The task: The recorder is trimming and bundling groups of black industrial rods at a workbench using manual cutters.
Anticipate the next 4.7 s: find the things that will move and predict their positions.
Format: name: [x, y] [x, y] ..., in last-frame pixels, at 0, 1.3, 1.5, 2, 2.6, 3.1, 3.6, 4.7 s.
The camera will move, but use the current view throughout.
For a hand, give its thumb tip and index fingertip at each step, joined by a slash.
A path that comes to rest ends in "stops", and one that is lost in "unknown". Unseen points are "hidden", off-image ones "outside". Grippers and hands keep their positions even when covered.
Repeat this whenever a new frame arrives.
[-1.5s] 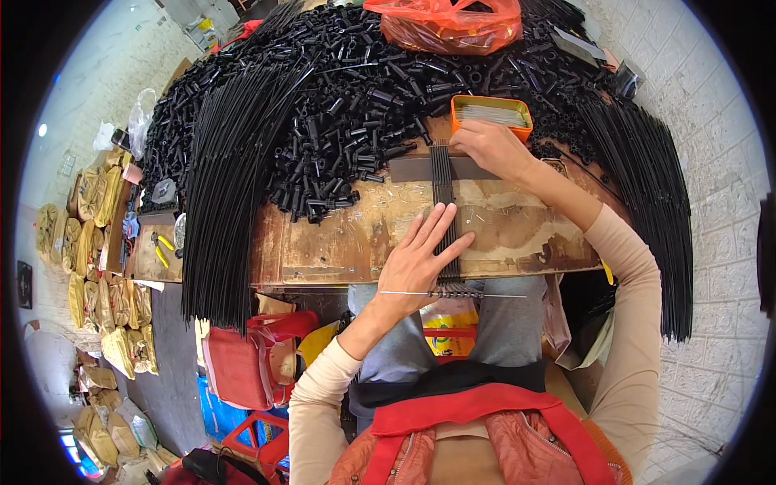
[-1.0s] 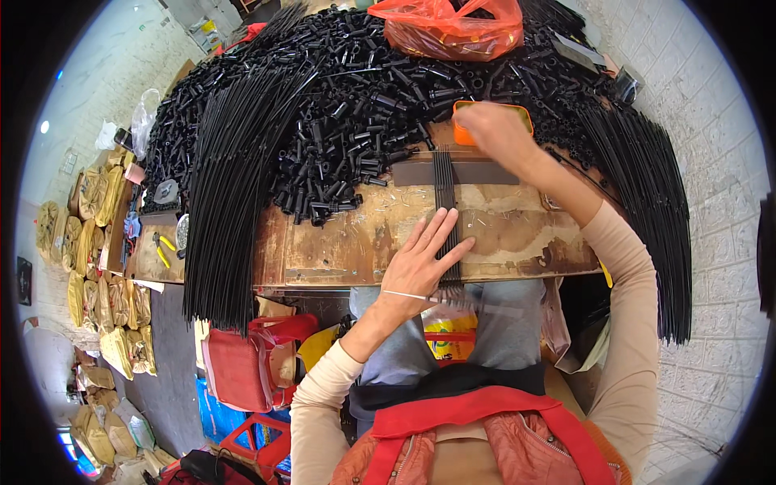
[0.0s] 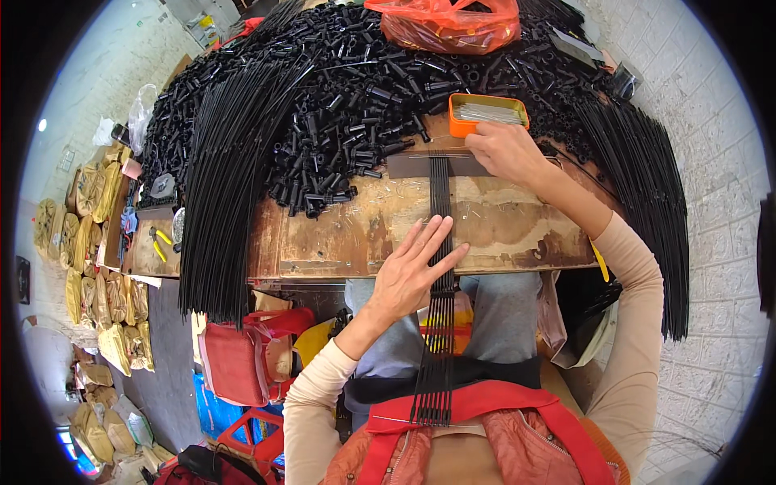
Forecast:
bundle of black umbrella ribs: [440, 285] [442, 288] [442, 289] [442, 287] [438, 263] [471, 190] [432, 218] [476, 292]
thin silver wire: [446, 153] [431, 155] [434, 153] [430, 155] hidden hidden hidden hidden
left hand: [426, 273]/[467, 244] [437, 275]/[465, 245] [438, 276]/[466, 245] [428, 272]/[468, 245] [401, 258]/[428, 212] [441, 208]/[450, 199] [427, 245]/[418, 240] [437, 347]/[440, 336]
right hand: [483, 149]/[480, 146] [476, 155]/[457, 149] [467, 152]/[457, 146] [453, 150]/[444, 143] [487, 224]/[462, 181] [470, 206]/[451, 205] [523, 247]/[523, 252] [465, 302]/[458, 311]

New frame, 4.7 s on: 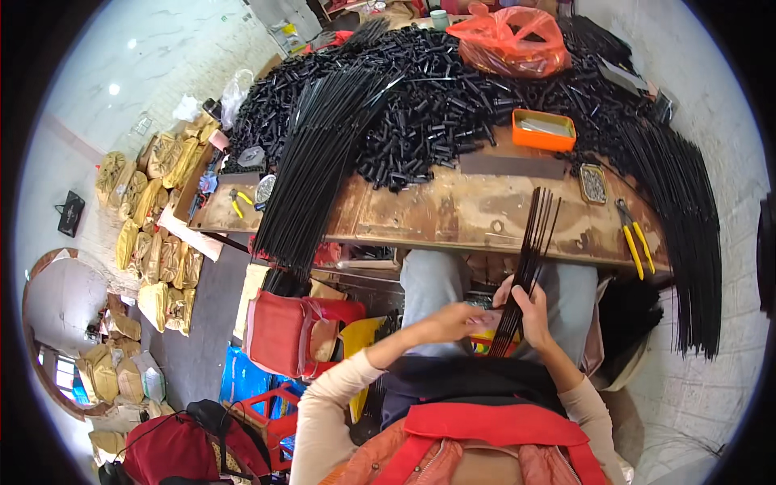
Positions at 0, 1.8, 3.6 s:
bundle of black umbrella ribs: [524, 276] [498, 358] [498, 376]
long black plastic runner sleeve: hidden [427, 256] [436, 285]
left hand: [483, 327]/[487, 319] [488, 243]/[483, 228] [458, 274]/[465, 261]
right hand: [513, 279]/[507, 289] [488, 314]/[484, 309] [487, 320]/[483, 318]

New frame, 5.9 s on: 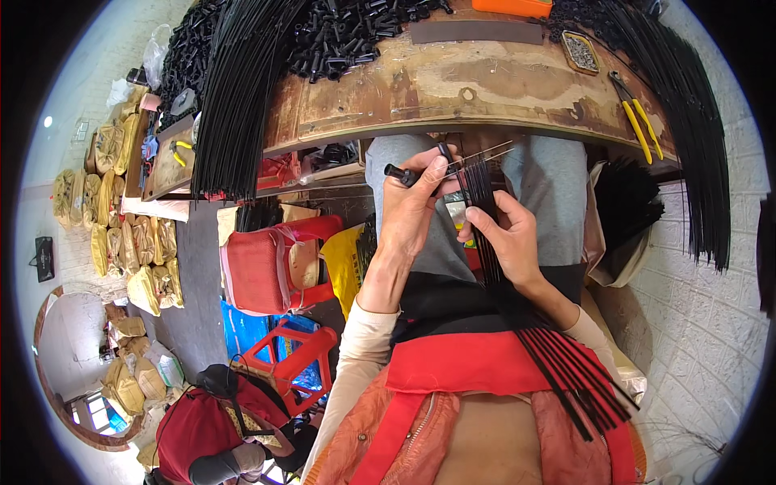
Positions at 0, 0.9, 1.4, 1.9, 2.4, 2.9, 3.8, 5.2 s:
long black plastic runner sleeve: [405, 176] [410, 182] [410, 185] [409, 182] [409, 185] [420, 195] [445, 124] [447, 126]
left hand: [440, 162]/[445, 151] [452, 175]/[455, 153] [454, 175]/[450, 150] [451, 178]/[450, 151] [449, 179]/[449, 157] [447, 184]/[469, 172] [453, 136]/[449, 121] [447, 136]/[450, 117]
right hand: [471, 211]/[468, 208] [479, 199]/[471, 195] [477, 200]/[473, 196] [474, 201]/[465, 196] [474, 203]/[467, 202] [475, 209]/[463, 202] [477, 204]/[463, 190] [475, 198]/[460, 183]

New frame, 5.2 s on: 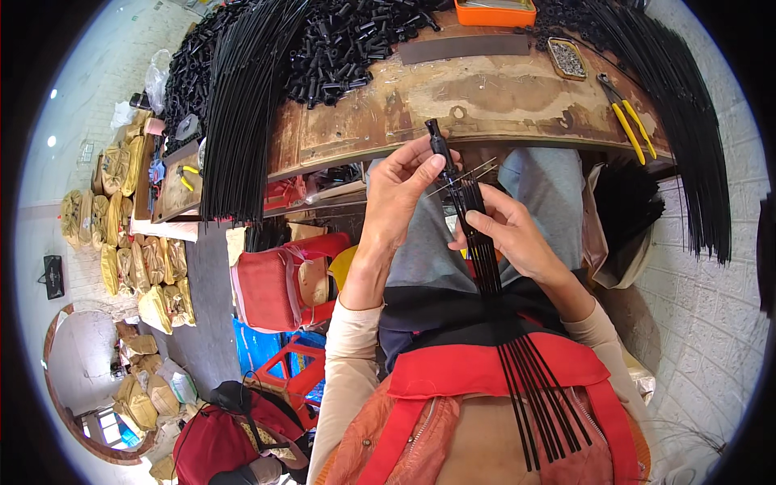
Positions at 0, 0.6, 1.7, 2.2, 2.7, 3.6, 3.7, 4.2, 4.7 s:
bundle of black umbrella ribs: [491, 295] [492, 293] [492, 292] [443, 231] [424, 217] [418, 214] stops
long black plastic runner sleeve: [439, 147] [442, 152] [439, 164] [404, 158] [385, 156] [386, 150] [388, 154] [386, 157] [381, 166]
left hand: [440, 158]/[442, 138] [444, 171]/[441, 144] [442, 199]/[440, 153] [421, 210]/[411, 175] [407, 201]/[406, 165] [404, 184]/[397, 159] [410, 186]/[402, 158] [410, 191]/[399, 158] [407, 201]/[397, 165]
right hand: [470, 214]/[456, 201] [473, 214]/[458, 200] [471, 221]/[453, 209] [443, 217]/[437, 187] [430, 215]/[427, 205] [434, 204]/[432, 203] [434, 205]/[435, 206] [432, 210]/[434, 204] [430, 219]/[434, 213]

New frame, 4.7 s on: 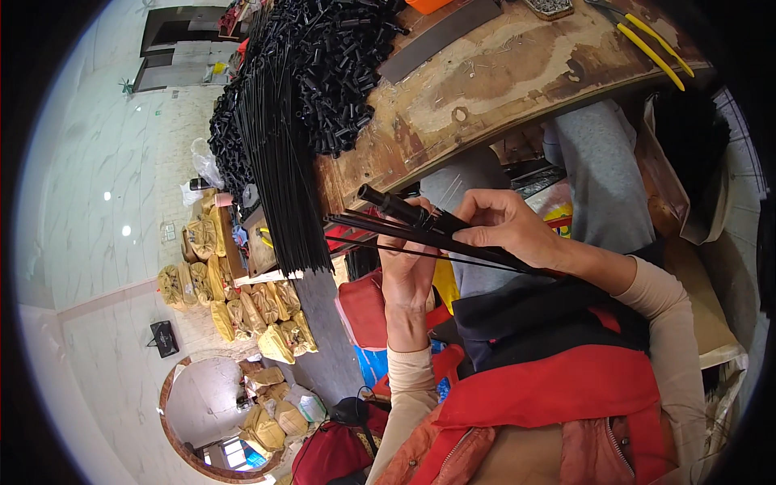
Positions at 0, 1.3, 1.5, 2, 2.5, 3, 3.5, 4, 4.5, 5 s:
bundle of black umbrella ribs: [443, 240] [442, 232] [443, 234] [451, 221] [442, 231] [450, 228] [457, 220] [450, 222] stops
long black plastic runner sleeve: [393, 206] [393, 194] [394, 196] [408, 161] [401, 162] [410, 162] [411, 152] [402, 161] [410, 163] [411, 168]
left hand: [423, 235]/[411, 198] [427, 232]/[417, 190] [422, 229]/[414, 189] [408, 195]/[422, 171] [440, 215]/[428, 196] [449, 202]/[436, 190] [443, 189]/[435, 184] [457, 184]/[439, 180] [457, 193]/[447, 181] [456, 194]/[450, 182]
right hand: [459, 241]/[462, 232] [457, 226]/[457, 222] [458, 225]/[457, 224] [454, 207]/[462, 201] [456, 220]/[464, 214] [467, 218]/[464, 206] [469, 199]/[459, 192] [463, 204]/[456, 198] [469, 207]/[465, 192] [467, 203]/[471, 203]

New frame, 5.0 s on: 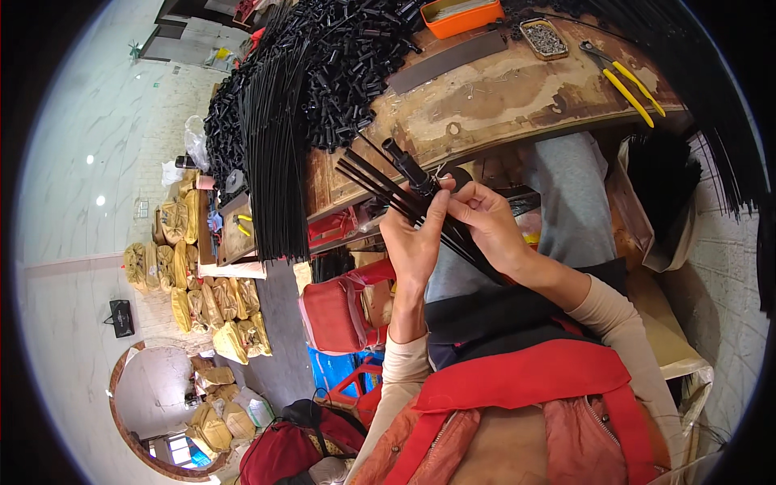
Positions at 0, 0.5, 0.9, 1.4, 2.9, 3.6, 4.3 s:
bundle of black umbrella ribs: [430, 219] [430, 218] [419, 230] [420, 229] [465, 199] [456, 214] [466, 215]
yellow-handled cutters: [623, 81] [623, 81] [623, 81] [623, 81] [613, 68] [495, 198] [510, 220]
long black plastic runner sleeve: [407, 166] [406, 167] [389, 193] [388, 189] [458, 152] [445, 172] [469, 177]
left hand: [444, 193]/[440, 183] [447, 198]/[453, 185] [436, 216]/[441, 199] [434, 203]/[447, 202] [491, 190]/[487, 172] [472, 210]/[483, 173] [501, 225]/[499, 181]
right hand: [452, 204]/[455, 205] [452, 211]/[457, 211] [445, 228]/[448, 228] [441, 217]/[420, 224] [621, 80]/[628, 65] [537, 188]/[492, 157] [556, 235]/[544, 196]

